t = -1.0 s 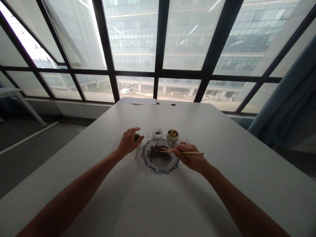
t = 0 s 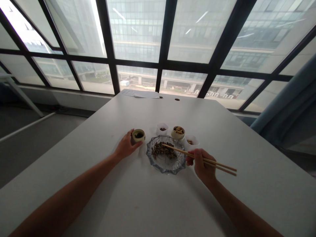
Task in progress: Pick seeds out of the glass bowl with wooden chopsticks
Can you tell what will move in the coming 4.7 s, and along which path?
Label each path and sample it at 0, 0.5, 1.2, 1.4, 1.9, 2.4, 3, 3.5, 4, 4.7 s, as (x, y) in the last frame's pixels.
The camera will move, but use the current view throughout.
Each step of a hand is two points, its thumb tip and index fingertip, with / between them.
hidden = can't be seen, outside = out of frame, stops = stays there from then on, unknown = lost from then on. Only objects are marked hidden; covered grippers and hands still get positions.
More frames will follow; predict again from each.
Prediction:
pair of wooden chopsticks: (198, 158) (191, 170) (196, 134) (203, 144) (196, 143) (194, 151) (194, 153) (201, 144) (201, 144) (178, 144)
right hand: (195, 150)/(188, 155) (184, 165)/(179, 166) (191, 126)/(186, 134) (192, 135)/(191, 148) (186, 137)/(184, 146) (183, 145)/(187, 155) (183, 149)/(184, 157) (202, 134)/(194, 142) (202, 136)/(194, 143) (169, 137)/(167, 145)

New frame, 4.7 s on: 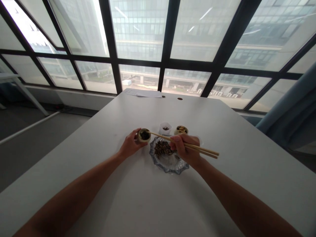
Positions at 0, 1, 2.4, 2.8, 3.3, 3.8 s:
pair of wooden chopsticks: (183, 144) (194, 151) (196, 157) (202, 151) (170, 140) (192, 154)
right hand: (173, 137)/(171, 144) (184, 147)/(184, 152) (187, 152)/(187, 157) (197, 143)/(192, 151) (161, 137)/(160, 140) (181, 148)/(183, 160)

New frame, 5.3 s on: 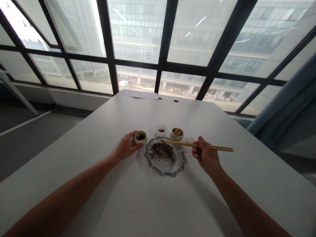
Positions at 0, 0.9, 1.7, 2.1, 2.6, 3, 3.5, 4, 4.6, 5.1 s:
pair of wooden chopsticks: (197, 145) (201, 140) (203, 146) (193, 154) (194, 157) (193, 163) (187, 169) (196, 159) (190, 138) (172, 135)
small pale green cup of dark seeds: (140, 138) (150, 143) (150, 143) (150, 143) (145, 138) (143, 137) (143, 139) (142, 138) (134, 137) (129, 136)
left hand: (142, 143)/(138, 132) (165, 132)/(161, 119) (164, 132)/(161, 118) (158, 131)/(154, 122) (140, 138)/(137, 132) stops
right hand: (200, 136)/(194, 145) (199, 132)/(193, 138) (197, 137)/(191, 147) (185, 147)/(187, 159) (184, 152)/(187, 162) (181, 159)/(181, 163) (177, 165)/(180, 168) (187, 152)/(184, 155) (182, 131)/(181, 139) (163, 134)/(166, 139)

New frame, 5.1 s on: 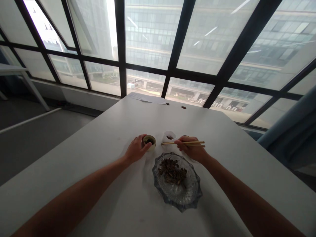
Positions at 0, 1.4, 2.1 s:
pair of wooden chopsticks: (184, 144) (198, 145) (206, 155)
left hand: (150, 143)/(147, 136) (152, 150)/(147, 135) (152, 150)/(148, 136)
right hand: (175, 141)/(177, 147) (195, 137)/(189, 143) (205, 145)/(196, 152)

